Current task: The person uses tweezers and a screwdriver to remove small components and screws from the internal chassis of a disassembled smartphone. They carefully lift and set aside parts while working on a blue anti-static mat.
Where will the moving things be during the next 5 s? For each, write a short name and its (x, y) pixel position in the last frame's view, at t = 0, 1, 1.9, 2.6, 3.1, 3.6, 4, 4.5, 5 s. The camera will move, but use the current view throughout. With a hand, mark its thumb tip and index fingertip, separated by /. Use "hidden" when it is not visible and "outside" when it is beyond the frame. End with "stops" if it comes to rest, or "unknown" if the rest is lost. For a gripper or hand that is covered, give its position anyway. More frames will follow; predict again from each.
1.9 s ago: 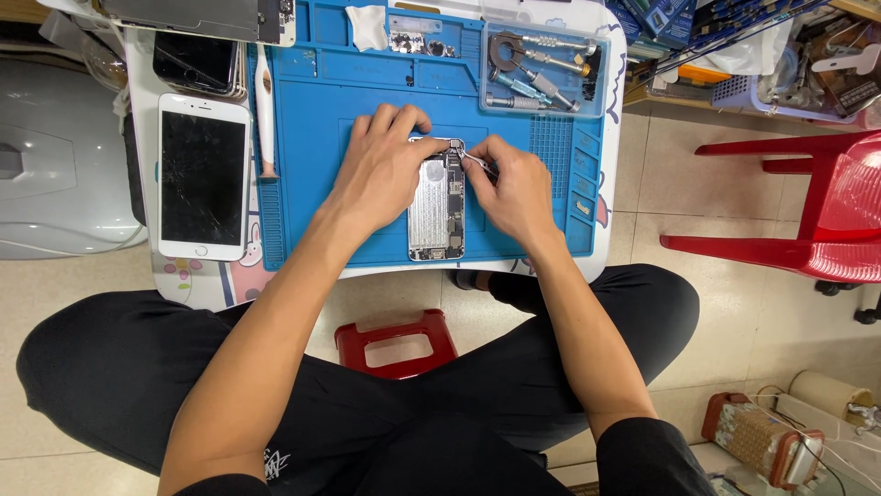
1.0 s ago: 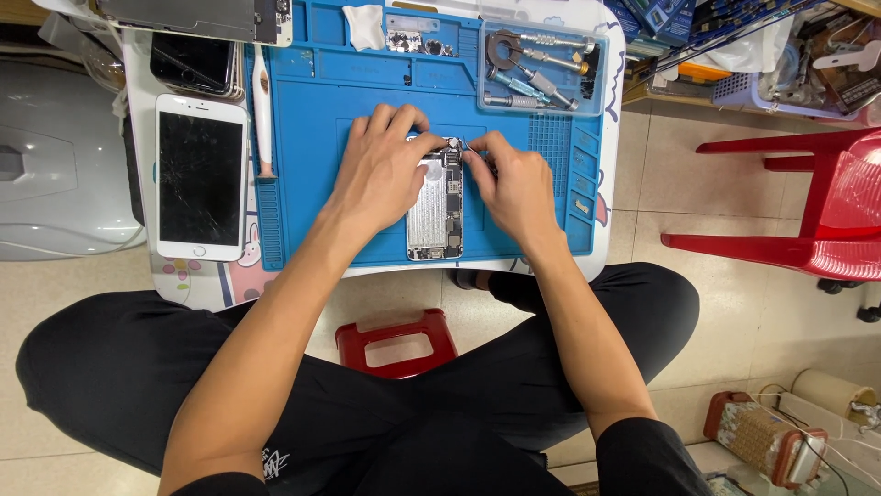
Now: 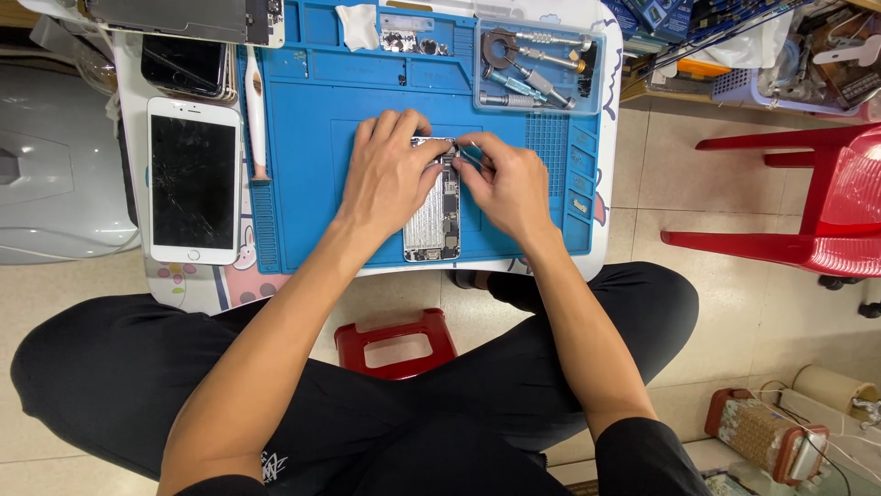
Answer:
curved metal tweezers: (480, 163) (499, 155) (505, 132) (518, 130) (489, 183) (477, 188) (478, 189) (491, 157) (487, 137)
left hand: (435, 169)/(442, 154) (453, 147)/(455, 148) (435, 134)/(437, 126) (431, 135)/(434, 138) (433, 135)/(437, 136) (434, 142)/(437, 143) (430, 141)/(434, 144) (433, 143)/(424, 126) (443, 158)/(438, 145)
right hand: (462, 163)/(460, 145) (470, 144)/(469, 134) (502, 136)/(495, 113) (503, 135)/(505, 122) (463, 164)/(477, 175) (453, 162)/(459, 174) (453, 165)/(460, 176) (471, 136)/(473, 144) (475, 121)/(477, 126)

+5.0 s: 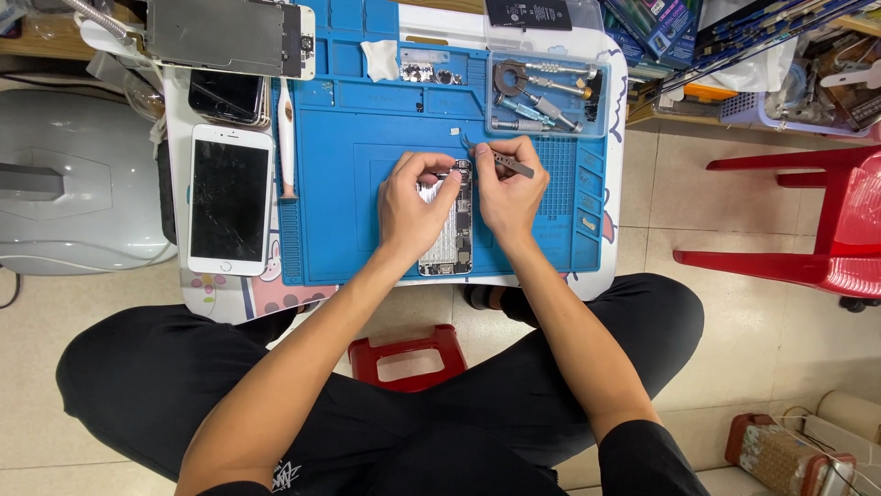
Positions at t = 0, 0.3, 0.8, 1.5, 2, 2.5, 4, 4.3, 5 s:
opened silver smartphone chassis: (445, 219) (445, 219) (445, 219) (444, 215) (444, 216) (444, 216) (444, 216) (444, 216) (426, 210)
curved metal tweezers: (498, 158) (491, 159) (496, 155) (496, 157) (496, 154) (495, 156) (526, 163) (504, 192) (468, 225)
left hand: (456, 178)/(452, 166) (457, 180)/(455, 170) (464, 186)/(461, 176) (464, 251)/(467, 215) (451, 269)/(465, 226) (454, 268)/(466, 225) (447, 286)/(471, 222) (429, 239)/(418, 169) (431, 199)/(413, 172)
right hand: (487, 144)/(489, 148) (477, 146)/(478, 150) (482, 144)/(481, 145) (480, 143)/(481, 145) (481, 142)/(485, 143) (480, 141)/(482, 141) (520, 145)/(500, 146) (492, 176)/(481, 186) (460, 227)/(443, 213)

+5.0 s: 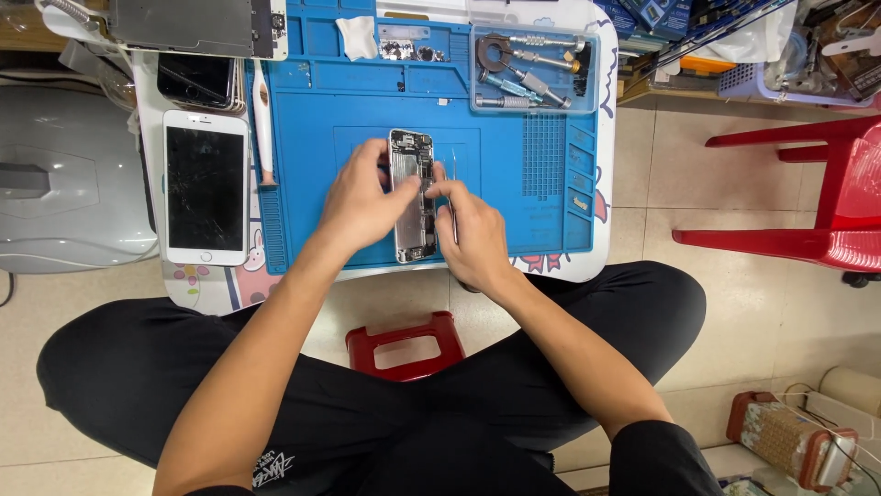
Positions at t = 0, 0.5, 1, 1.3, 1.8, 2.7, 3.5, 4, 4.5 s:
opened silver smartphone chassis: (412, 196) (386, 154) (365, 118) (370, 163) (448, 227) stops
curved metal tweezers: (453, 209) (477, 176) (493, 154) (493, 152) (492, 146) (484, 149) (459, 154) stops
left hand: (416, 184)/(398, 157) (378, 163)/(394, 134) (356, 119)/(339, 135) (360, 144)/(332, 72) (439, 224)/(443, 173) (431, 178)/(440, 168) (386, 190)/(407, 168) (392, 199)/(401, 172) (391, 199)/(406, 166)
right hand: (445, 211)/(427, 198) (470, 178)/(456, 167) (485, 146)/(474, 114) (479, 141)/(471, 133) (475, 136)/(476, 139) (466, 140)/(471, 140) (439, 145)/(441, 145) stops

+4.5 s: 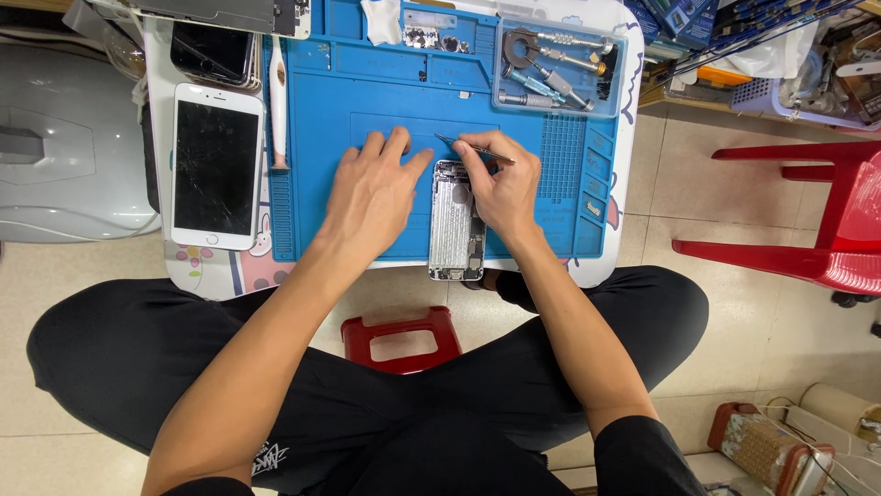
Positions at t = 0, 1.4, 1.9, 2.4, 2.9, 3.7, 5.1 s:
curved metal tweezers: (478, 150) (474, 155) (475, 154) (478, 153) (477, 154) (475, 154) (490, 123)
right hand: (459, 140)/(459, 143) (457, 140)/(457, 143) (455, 143)/(455, 144) (460, 142)/(459, 142) (458, 142)/(459, 143) (458, 142)/(459, 144) (476, 108)/(470, 109)

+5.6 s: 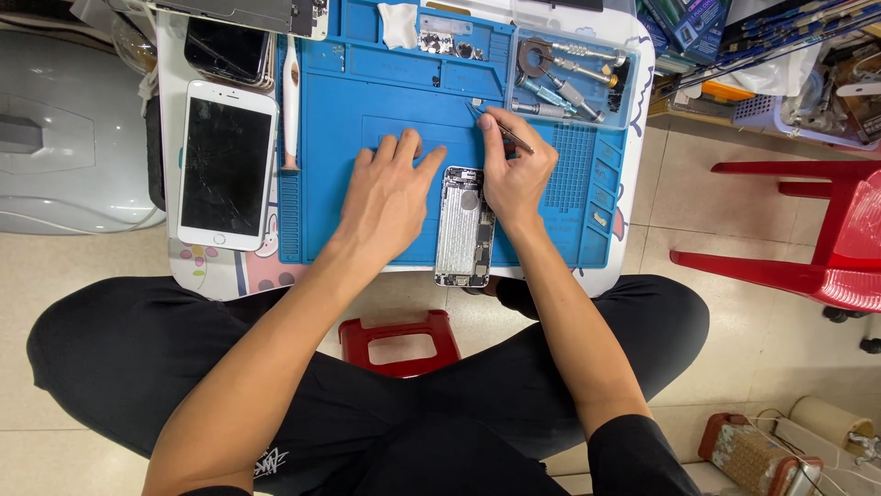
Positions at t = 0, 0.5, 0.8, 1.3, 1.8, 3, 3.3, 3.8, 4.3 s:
curved metal tweezers: (501, 131) (499, 131) (495, 131) (490, 116) (510, 146) (491, 173) (493, 173) (492, 172) (500, 157)
right hand: (488, 114)/(484, 111) (486, 115)/(481, 110) (484, 116)/(480, 111) (474, 97)/(470, 92) (494, 135)/(489, 131) (470, 163)/(468, 164) (473, 161)/(470, 162) (473, 160)/(470, 161) (484, 142)/(479, 142)

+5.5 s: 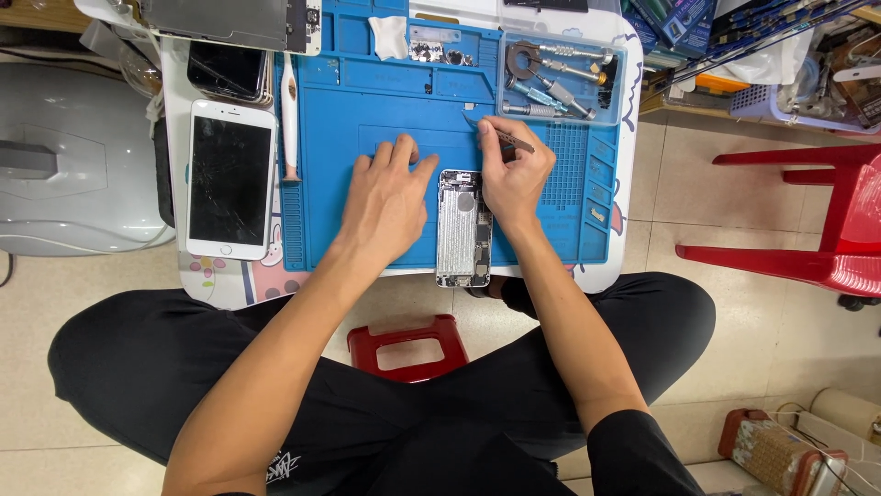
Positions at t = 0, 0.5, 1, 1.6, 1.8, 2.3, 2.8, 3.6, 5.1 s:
opened silver smartphone chassis: (464, 229) (464, 229) (464, 229) (464, 229) (464, 229) (463, 226) (466, 223) (481, 229) (431, 143)
curved metal tweezers: (500, 134) (504, 135) (550, 175) (517, 195) (516, 195) (509, 200) (499, 195) (500, 186) (498, 186)
left hand: (413, 202)/(429, 165) (413, 200)/(431, 164) (469, 234)/(470, 185) (469, 233)/(471, 183) (466, 233)/(464, 185) (459, 228)/(461, 181) (455, 209)/(459, 173) (463, 200)/(468, 163) (414, 118)/(408, 84)
right hand: (485, 118)/(481, 118) (490, 118)/(483, 120) (538, 172)/(527, 160) (499, 201)/(499, 195) (499, 198)/(498, 193) (494, 206)/(496, 196) (488, 207)/(495, 187) (506, 194)/(500, 180) (492, 205)/(497, 184)

